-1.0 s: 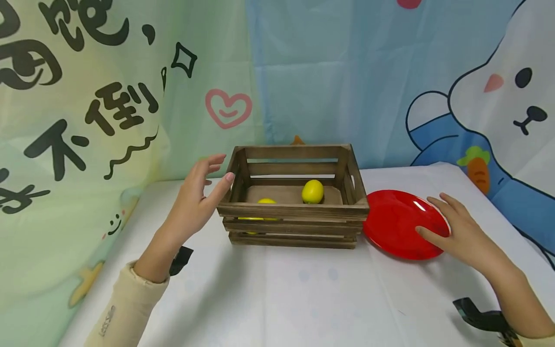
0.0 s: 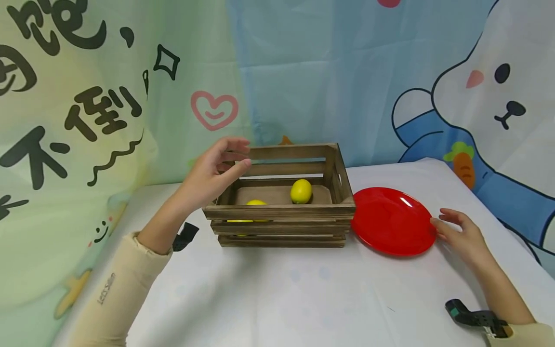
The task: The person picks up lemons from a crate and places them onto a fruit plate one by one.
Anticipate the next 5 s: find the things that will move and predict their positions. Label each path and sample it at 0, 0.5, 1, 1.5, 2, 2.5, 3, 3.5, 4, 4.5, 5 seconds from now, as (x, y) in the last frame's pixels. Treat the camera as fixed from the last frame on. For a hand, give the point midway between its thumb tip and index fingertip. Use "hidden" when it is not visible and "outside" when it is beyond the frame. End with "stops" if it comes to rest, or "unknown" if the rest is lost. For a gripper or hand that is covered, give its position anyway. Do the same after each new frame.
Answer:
left hand: (263, 155) (274, 160) (287, 143) (293, 139) (307, 149) (319, 164) (322, 169) (324, 183) (315, 196) stops
right hand: (443, 213) (433, 220) (435, 222) stops

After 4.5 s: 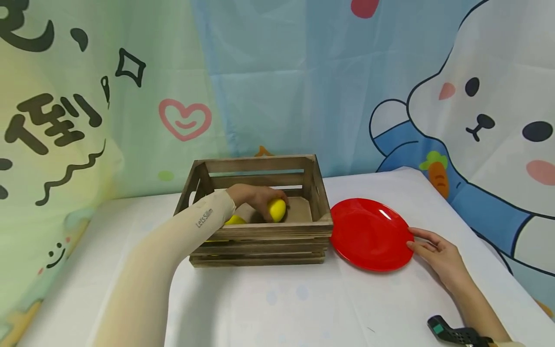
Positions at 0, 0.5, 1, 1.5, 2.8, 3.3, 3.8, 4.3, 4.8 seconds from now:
yellow lemon: (277, 209) (278, 206) (282, 198) (284, 183) (305, 153) (323, 164) (342, 181) (374, 215) (393, 248)
left hand: (292, 212) (294, 208) (298, 201) (300, 186) (326, 153) (343, 164) (363, 179) (392, 212) (411, 246)

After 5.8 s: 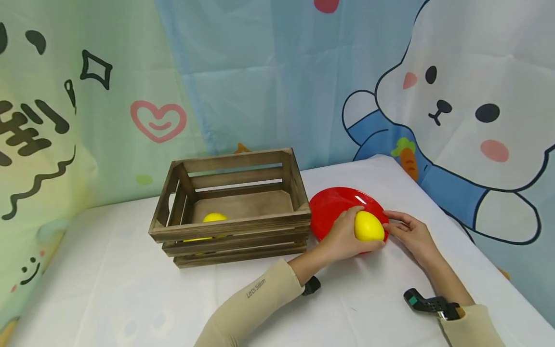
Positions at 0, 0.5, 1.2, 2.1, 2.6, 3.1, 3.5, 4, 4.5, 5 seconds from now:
yellow lemon: (369, 228) (360, 221) (358, 223) (368, 221) stops
left hand: (379, 224) (370, 219) (367, 220) (369, 225) (364, 227) (360, 232) (376, 257) (381, 262) (357, 199) (299, 150)

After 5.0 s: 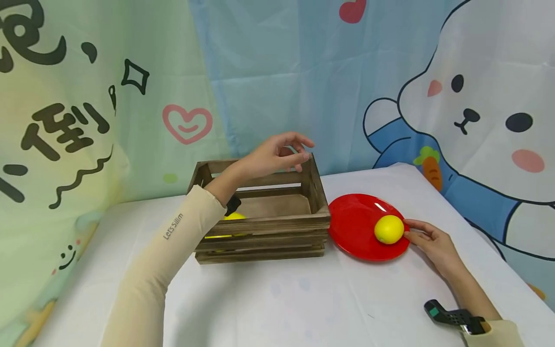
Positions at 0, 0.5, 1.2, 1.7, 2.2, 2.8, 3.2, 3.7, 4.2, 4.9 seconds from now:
yellow lemon: (234, 218) (234, 218) (234, 218) (234, 218) (234, 218) (234, 218) (234, 218) (234, 218) (247, 213) (259, 202)
left hand: (320, 154) (292, 164) (274, 189) (271, 186) (268, 188) (262, 199) (262, 213) (258, 217) (264, 216) (274, 202)

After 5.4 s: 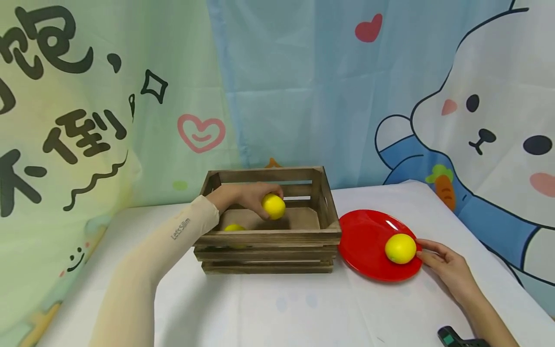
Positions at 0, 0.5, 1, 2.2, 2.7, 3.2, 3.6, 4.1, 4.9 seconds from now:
yellow lemon: (273, 206) (283, 186) (298, 180) (391, 269) (393, 276) (386, 263) (382, 259) (379, 253) (372, 248)
left hand: (287, 207) (298, 189) (315, 184) (405, 270) (409, 273) (397, 259) (390, 257) (389, 254) (403, 267)

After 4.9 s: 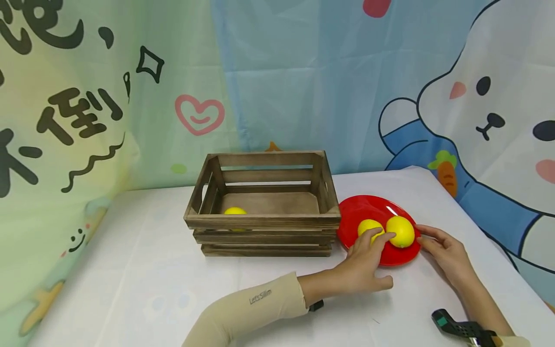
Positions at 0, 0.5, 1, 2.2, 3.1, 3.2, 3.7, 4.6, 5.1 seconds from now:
left hand: (400, 254) (420, 269) (380, 205) (286, 162) (279, 180) (281, 181) (283, 188) (257, 208) (254, 215)

